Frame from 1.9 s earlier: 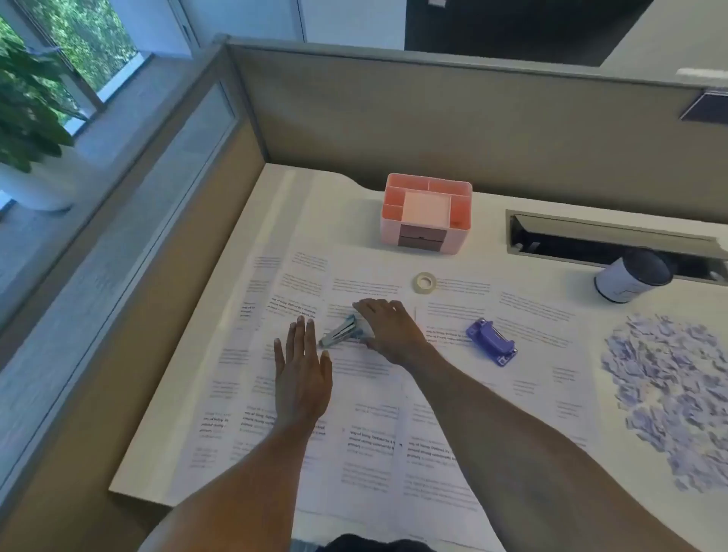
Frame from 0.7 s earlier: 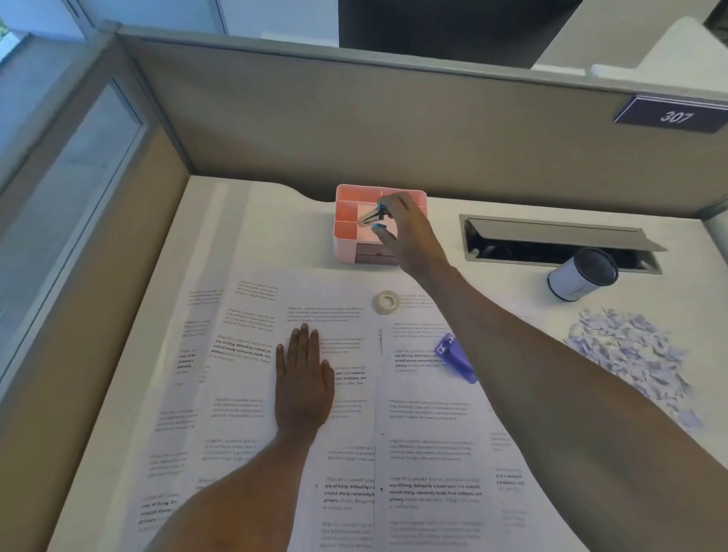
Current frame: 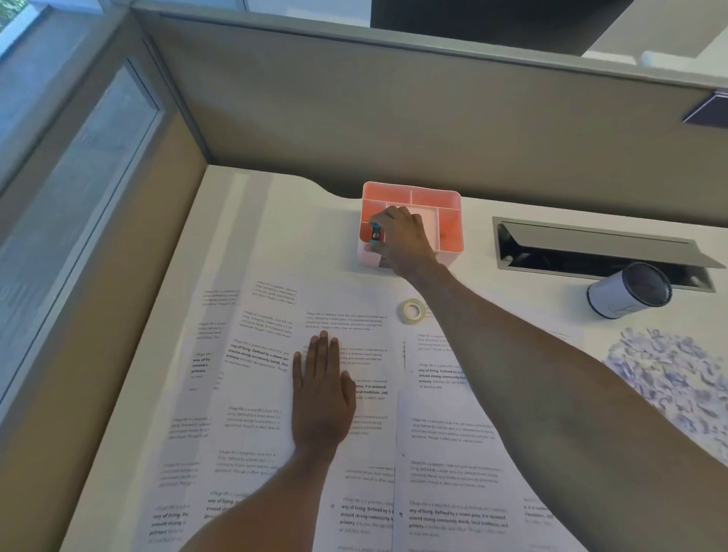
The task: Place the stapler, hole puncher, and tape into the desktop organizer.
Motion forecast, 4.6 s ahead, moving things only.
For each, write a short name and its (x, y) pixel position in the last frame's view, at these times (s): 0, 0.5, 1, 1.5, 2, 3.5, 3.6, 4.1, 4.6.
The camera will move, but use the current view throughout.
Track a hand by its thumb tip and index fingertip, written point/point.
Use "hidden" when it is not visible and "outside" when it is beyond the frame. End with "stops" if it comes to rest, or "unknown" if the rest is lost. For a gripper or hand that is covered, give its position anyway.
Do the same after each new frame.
purple hole puncher: (491, 378) (491, 378) (491, 378) (480, 368) (486, 323) (446, 238) stops
right hand: (369, 244)/(374, 222) (381, 251)/(385, 225) (430, 355)/(439, 333) (473, 380)/(491, 357) (477, 336)/(490, 305) (456, 240)/(449, 226) (454, 235)/(452, 222) (424, 290)/(429, 285) (403, 315)/(421, 303)

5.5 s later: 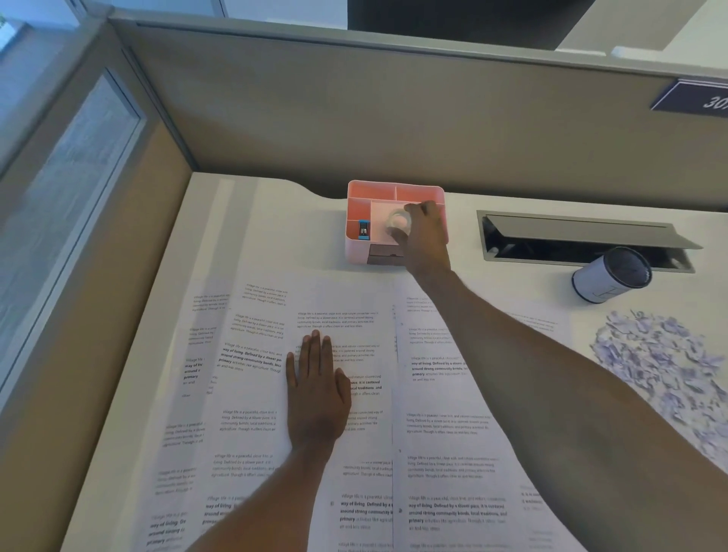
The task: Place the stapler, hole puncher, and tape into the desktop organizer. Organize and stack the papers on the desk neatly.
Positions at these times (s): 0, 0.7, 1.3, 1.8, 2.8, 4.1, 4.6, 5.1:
main stack of printed papers: (475, 446) (475, 446) (475, 446) (475, 446) (487, 433) (504, 426) (516, 427) (528, 413)
left hand: (334, 370)/(321, 340) (333, 381)/(322, 340) (341, 382)/(329, 339) (454, 465)/(442, 431) (478, 455)/(467, 410) (441, 434)/(433, 397) (435, 437)/(425, 405) (488, 374)/(471, 355)
right hand: (393, 230)/(405, 212) (407, 276)/(417, 262) (457, 401)/(460, 383) (551, 436)/(600, 430) (522, 431)/(566, 415) (561, 445)/(557, 424) (572, 434)/(566, 405) (608, 421)/(598, 393)

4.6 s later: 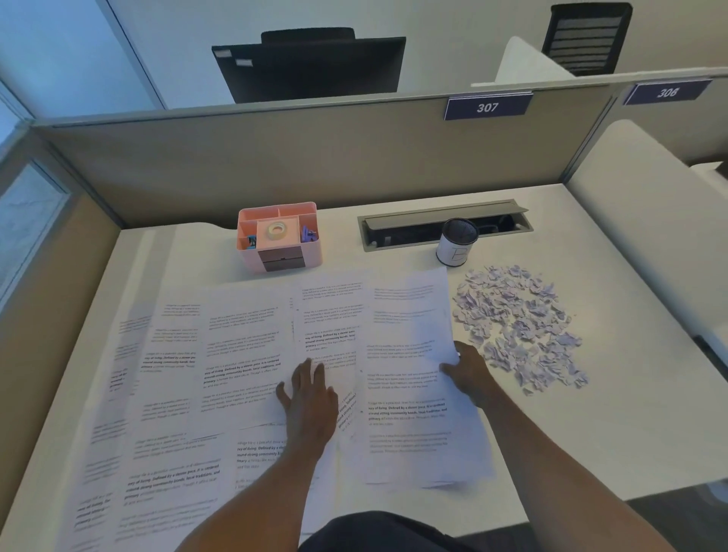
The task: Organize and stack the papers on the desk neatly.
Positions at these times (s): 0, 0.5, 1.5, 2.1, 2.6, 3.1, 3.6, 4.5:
main stack of printed papers: (414, 381) (400, 356) (392, 374) (383, 276) (385, 290) (387, 287) (381, 317) (384, 324)
left hand: (327, 392)/(319, 369) (344, 322)/(338, 315) (357, 377)/(352, 356) (355, 298)/(353, 294) (358, 308)/(349, 298) (358, 300)/(349, 286) (357, 308)/(349, 293) (360, 330)/(354, 320)
right hand: (438, 365)/(442, 349) (431, 335)/(428, 319) (410, 365)/(416, 351) (419, 296)/(413, 294) (402, 310)/(405, 308) (401, 304)/(413, 288) (400, 314)/(406, 298) (401, 325)/(405, 315)

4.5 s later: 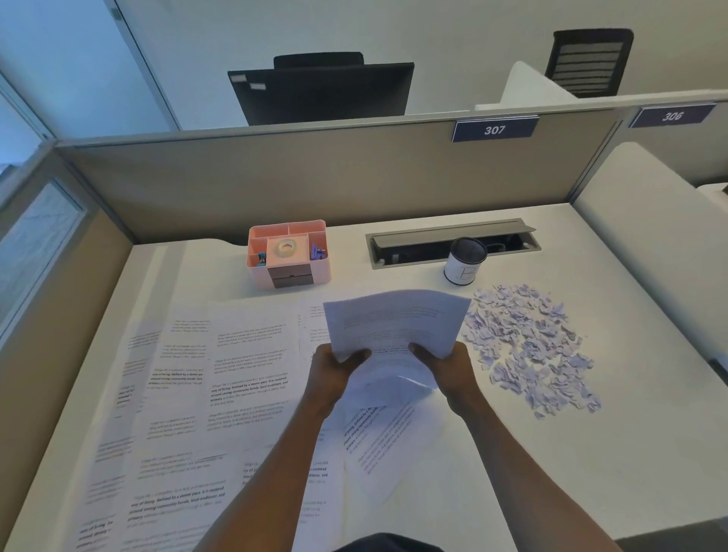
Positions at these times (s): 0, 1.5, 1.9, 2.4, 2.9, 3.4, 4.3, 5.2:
main stack of printed papers: (392, 344) (303, 405) (303, 406) (314, 403) (312, 408) (311, 419) (329, 419) (356, 407)
loose bunch of printed sheets: (379, 421) (377, 386) (387, 379) (424, 313) (378, 397) (373, 408) (366, 416) hidden
left hand: (369, 350)/(363, 340) (278, 412)/(275, 404) (279, 411)/(274, 404) (294, 406)/(290, 397) (298, 392)/(305, 392) (297, 390)/(299, 404) (290, 390)/(297, 401) (321, 393)/(318, 371)
right hand: (411, 345)/(414, 336) (377, 371)/(398, 357) (401, 372)/(408, 357) (453, 318)/(454, 307) (405, 392)/(403, 377) (412, 393)/(408, 385) (401, 396)/(408, 391) (393, 382)/(409, 362)

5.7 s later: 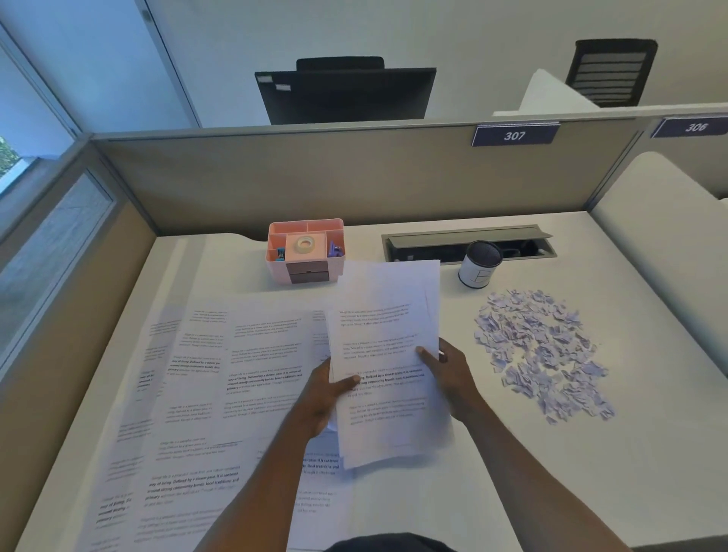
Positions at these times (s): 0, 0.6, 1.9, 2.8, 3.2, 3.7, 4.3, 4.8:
main stack of printed papers: (387, 366) (410, 327) (413, 348) (412, 397) (393, 387) (403, 385) (400, 379) (425, 367)
printed paper sheet: hidden (269, 364) (269, 364) (269, 364) (282, 365) (343, 376) (400, 377) hidden
left hand: (360, 381)/(358, 361) (377, 347)/(375, 328) (391, 364)/(384, 352) (313, 420)/(286, 399) (294, 418)/(284, 393) (370, 445)/(368, 411) (374, 462)/(362, 422) (343, 441)/(326, 406)
right hand: (420, 351)/(416, 342) (432, 344)/(436, 326) (436, 364)/(435, 350) (439, 403)/(437, 394) (419, 392)/(418, 381) (412, 374)/(407, 375) (433, 392)/(431, 373) (453, 390)/(457, 369)

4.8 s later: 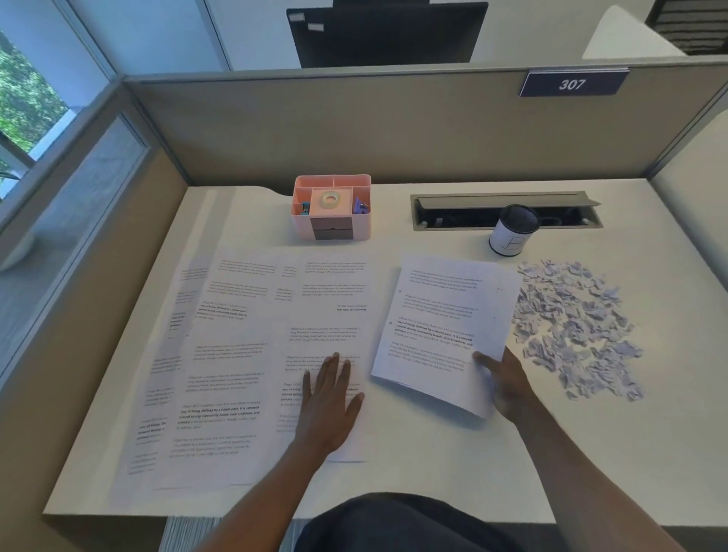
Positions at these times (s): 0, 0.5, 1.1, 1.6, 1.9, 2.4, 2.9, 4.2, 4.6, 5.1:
main stack of printed papers: (444, 331) (451, 339) (453, 338) (429, 341) (427, 346) (416, 357) (414, 358) (385, 346) (385, 308) (386, 251)
few printed paper sheets: (325, 355) (333, 332) (331, 324) (366, 342) (391, 352) (412, 354) (410, 353) hidden hidden hidden
few printed paper sheets: hidden hidden hidden (304, 339) (304, 339) (304, 339) (304, 338) (375, 342) hidden hidden
left hand: (355, 392)/(342, 359) (377, 350)/(351, 321) (349, 335)/(347, 323) (397, 342)/(397, 341) (431, 346)/(417, 343) (349, 345)/(318, 330) (321, 346)/(322, 338) (354, 326)/(320, 308) (355, 291)/(358, 280) (352, 275)/(352, 259)
right hand: (470, 355)/(477, 336) (477, 365)/(481, 347) (478, 357)/(481, 342) (429, 347)/(428, 334) (427, 326)/(417, 333) (450, 349)/(447, 338) (446, 350)/(443, 338) (417, 332)/(414, 324) (429, 292)/(427, 285) (437, 274)/(436, 257)

